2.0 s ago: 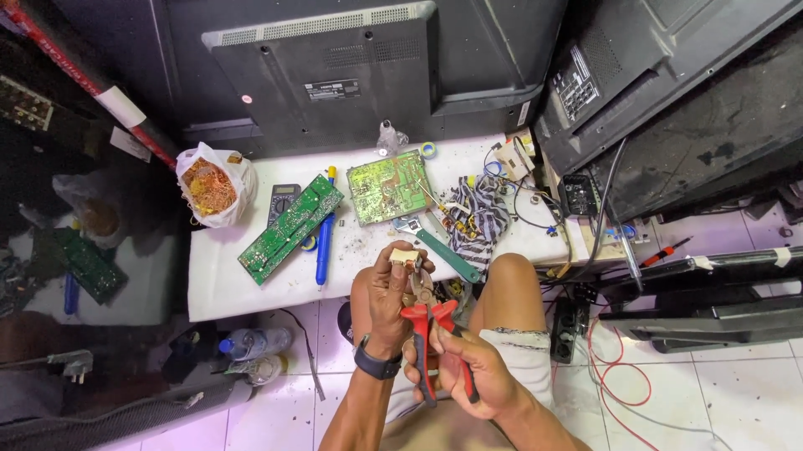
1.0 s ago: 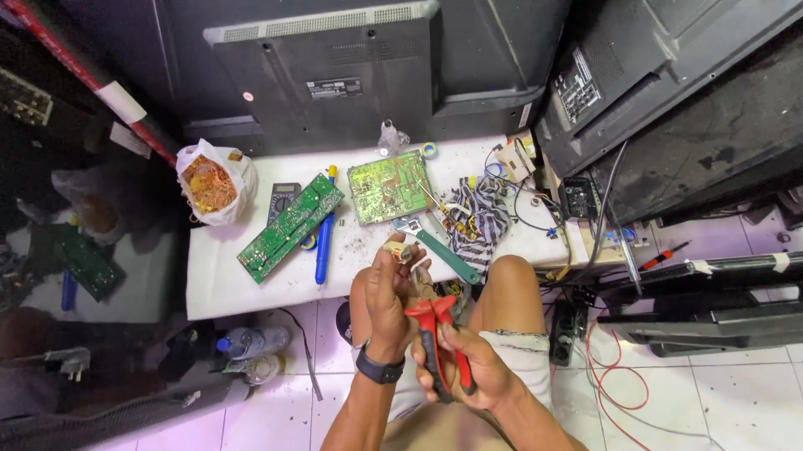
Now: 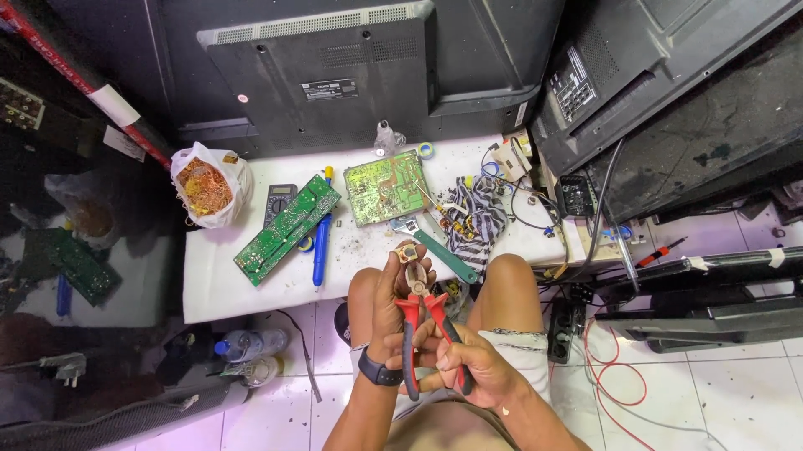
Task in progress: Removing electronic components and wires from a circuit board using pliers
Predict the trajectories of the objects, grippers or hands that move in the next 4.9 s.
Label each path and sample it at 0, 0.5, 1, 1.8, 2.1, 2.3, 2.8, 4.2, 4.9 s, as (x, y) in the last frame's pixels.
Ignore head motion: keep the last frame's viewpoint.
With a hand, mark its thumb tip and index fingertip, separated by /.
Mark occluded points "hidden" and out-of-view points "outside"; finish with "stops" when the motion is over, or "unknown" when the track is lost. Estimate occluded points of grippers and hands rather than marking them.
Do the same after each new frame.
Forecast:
red and black cutting pliers: (424, 314) (423, 314) (425, 313) (424, 318) (422, 319) (418, 319) (417, 327) (452, 311) (459, 313)
small beige electronic component: (406, 253) (407, 255) (405, 253) (405, 255) (404, 260) (402, 263) (399, 274) (405, 259) (430, 262)
left hand: (392, 253)/(420, 248) (395, 253)/(409, 238) (397, 256)/(405, 239) (397, 259)/(405, 236) (397, 263)/(407, 239) (393, 265)/(408, 242) (387, 263)/(401, 273) (418, 253)/(412, 251) (420, 263)/(420, 261)
right hand: (440, 366)/(416, 346) (440, 366)/(415, 344) (441, 367)/(417, 345) (449, 373)/(411, 349) (447, 372)/(408, 345) (446, 366)/(402, 340) (447, 367)/(399, 342) (439, 332)/(443, 326) (447, 335)/(449, 329)

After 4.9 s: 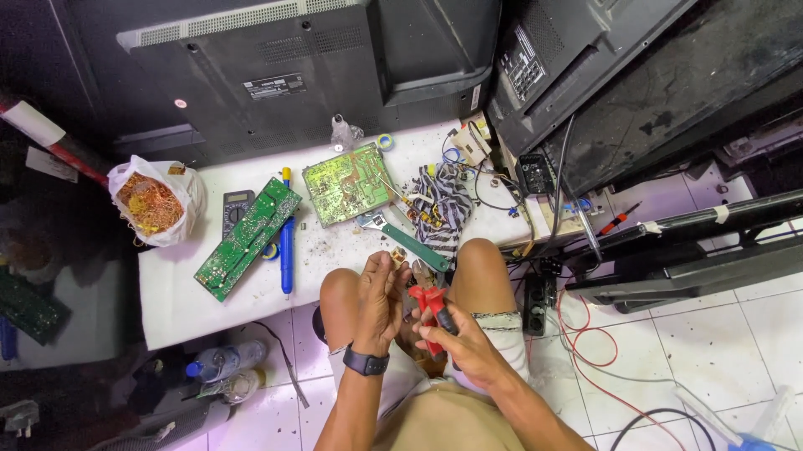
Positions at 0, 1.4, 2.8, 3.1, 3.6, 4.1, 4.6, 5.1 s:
red and black cutting pliers: (430, 304) (410, 335) (417, 326) (414, 327) (414, 326) (418, 339) (436, 323) (429, 322)
small beige electronic component: (397, 257) (389, 268) (399, 258) (401, 258) (399, 263) (394, 277) stops
left hand: (386, 258)/(387, 256) (383, 279)/(388, 259) (391, 268)/(404, 256) (391, 269)/(402, 252) (383, 280)/(390, 252) (392, 288)/(396, 268) (387, 280)/(391, 263) (388, 282)/(386, 269)
right hand: (421, 328)/(422, 321) (429, 330)/(417, 356) (430, 333)/(422, 357) (429, 337)/(414, 359) (428, 334)/(412, 359) (431, 342)/(399, 365) (449, 319)/(451, 351) (440, 334)/(427, 360)

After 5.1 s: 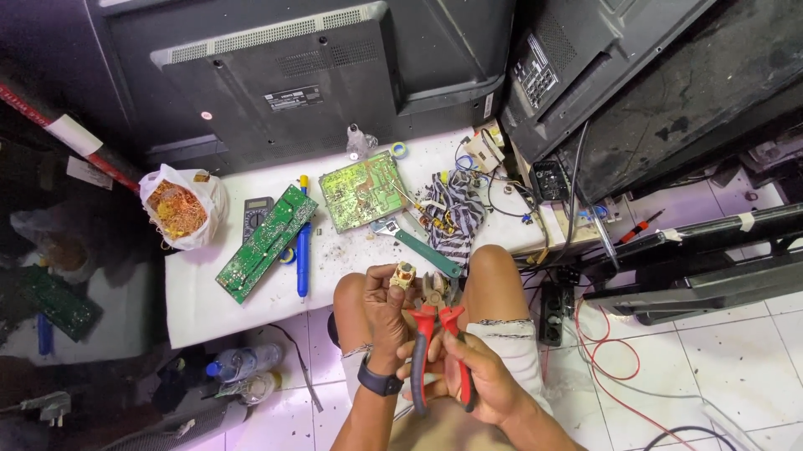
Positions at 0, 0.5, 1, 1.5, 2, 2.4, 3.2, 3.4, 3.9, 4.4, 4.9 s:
red and black cutting pliers: (437, 326) (445, 309) (447, 308) (444, 310) (424, 314) (439, 308) (438, 297) stops
small beige electronic component: (403, 276) (405, 277) (409, 275) (400, 269) (389, 264) (394, 265) (403, 266) (402, 269) (404, 272) (407, 272) (402, 278)
left hand: (397, 286)/(396, 274) (406, 287)/(396, 271) (412, 286)/(406, 267) (394, 279)/(398, 265) (378, 266)/(400, 269) (383, 267)/(392, 267) (404, 274)/(403, 264) (404, 277)/(405, 266) (403, 281)/(403, 268) stops
right hand: (447, 338)/(434, 363) (454, 343)/(431, 292) (455, 338)/(435, 304) (449, 336)/(426, 309) (424, 353)/(436, 320) (442, 334)/(435, 320) (439, 332)/(430, 302) (443, 329)/(440, 313) (442, 327)/(433, 301) (441, 333)/(439, 309) (447, 331)/(435, 300)

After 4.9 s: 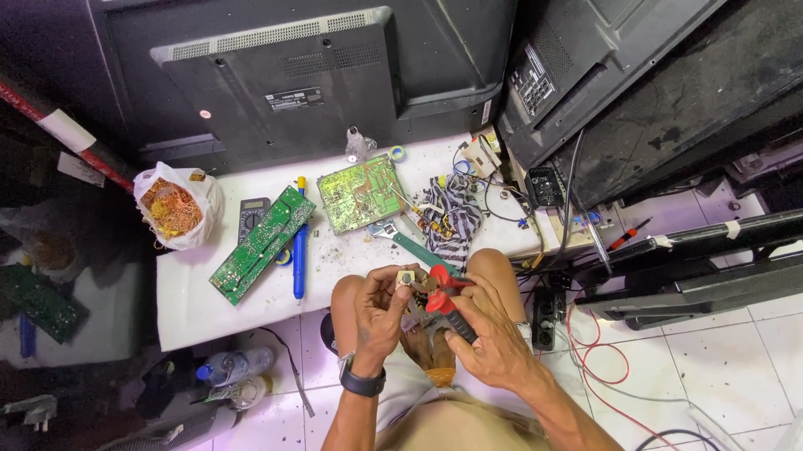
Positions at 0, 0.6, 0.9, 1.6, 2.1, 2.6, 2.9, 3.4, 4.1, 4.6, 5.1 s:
red and black cutting pliers: (443, 298) (446, 312) (441, 312) (448, 312) (450, 312) (452, 314) (446, 323) (449, 316) (447, 292) (412, 250) (422, 244)
small beige electronic component: (405, 279) (407, 283) (400, 279) (402, 281) (409, 279) (403, 279) (394, 281) (396, 266) (397, 245) (390, 261) (399, 281)
green-handled adjustable wrench: (417, 249) (417, 249) (417, 249) (417, 249) (417, 249) (417, 249) (417, 249) (417, 249) (417, 249) (417, 249) (394, 249)
left hand: (408, 287)/(404, 272) (412, 294)/(404, 275) (404, 289)/(397, 269) (405, 297)/(398, 270) (421, 296)/(405, 266) (414, 291)/(395, 277) (409, 290)/(386, 280) (407, 276)/(392, 258) (412, 245)/(398, 241) (401, 260)/(391, 252) (407, 286)/(400, 278)
right hand: (449, 332)/(438, 301) (457, 349)/(449, 340) (447, 341)/(439, 327) (447, 342)/(440, 327) (446, 342)/(439, 322) (450, 343)/(442, 324) (446, 351)/(438, 338) (449, 353)/(442, 340) (452, 323)/(452, 308) (425, 270)/(425, 254) (443, 264)/(437, 244)

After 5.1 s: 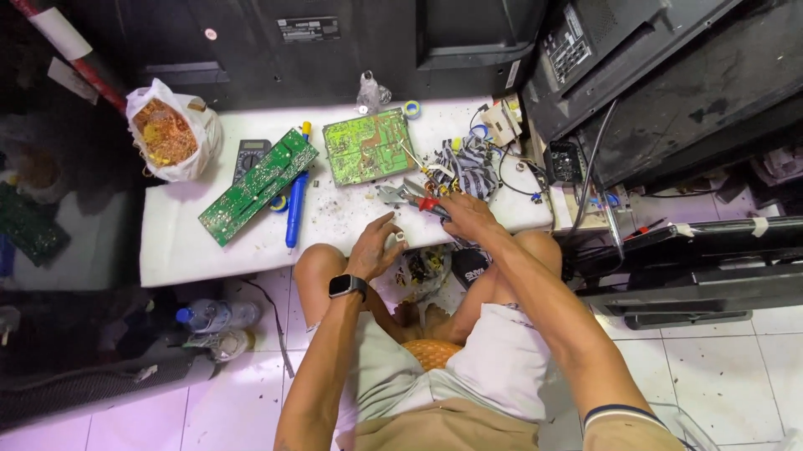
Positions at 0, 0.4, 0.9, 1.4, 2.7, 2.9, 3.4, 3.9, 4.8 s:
red and black cutting pliers: (427, 203) (423, 195) (412, 194) (420, 194) (415, 197) (416, 199) (425, 197) (424, 197) (418, 207)
small beige electronic component: (398, 237) (403, 226) (403, 227) (407, 225) (418, 236) (419, 238) (398, 212) stops
green-handled adjustable wrench: (397, 197) (431, 199) stops
left hand: (406, 242)/(399, 234) (416, 230)/(408, 227) (416, 229)/(407, 224) (417, 224)/(408, 221) (430, 240)/(419, 236) (428, 242)/(422, 231) (404, 216)/(397, 204) (402, 215)/(393, 207) (398, 212)/(391, 207)
right hand: (447, 226)/(443, 204) (433, 212)/(439, 203) (415, 208)/(428, 208) (431, 214)/(436, 203) (427, 215)/(432, 209) (429, 216)/(432, 209) (437, 222)/(439, 206) (433, 228)/(432, 203) (424, 236)/(424, 192)

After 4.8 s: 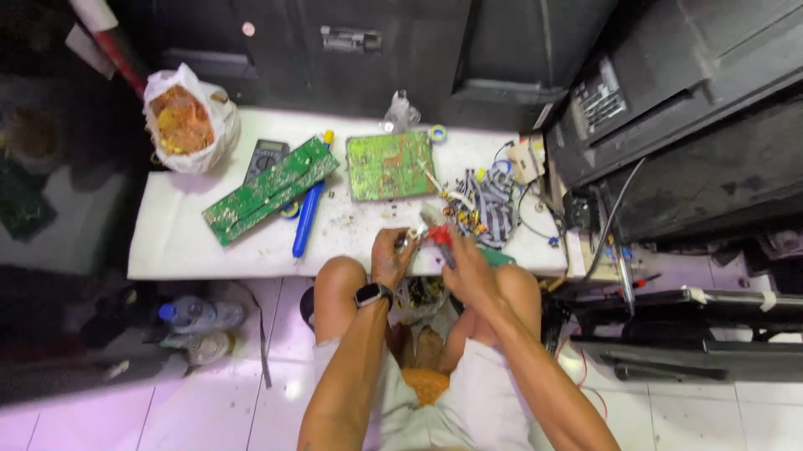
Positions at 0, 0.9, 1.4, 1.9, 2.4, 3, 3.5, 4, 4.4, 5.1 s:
small beige electronic component: (409, 238) (414, 228) (408, 221) (405, 221) (414, 223) (413, 221) (417, 225) (417, 222) (414, 221) (418, 226)
left hand: (416, 238)/(408, 232) (413, 232)/(410, 214) (399, 225)/(402, 208) (405, 226)/(404, 206) (411, 227)/(412, 209) (416, 228)/(412, 206) (418, 233)/(416, 214) (411, 225)/(412, 205) (411, 221)/(413, 203) (417, 227)/(423, 215)
right hand: (442, 269)/(449, 225) (437, 267)/(443, 254) (435, 264)/(435, 237) (431, 278)/(427, 246) (433, 285)/(426, 258) (437, 278)/(429, 243) (442, 277)/(440, 252) (439, 271)/(439, 263) (437, 274)/(438, 245) (439, 279)/(435, 249)

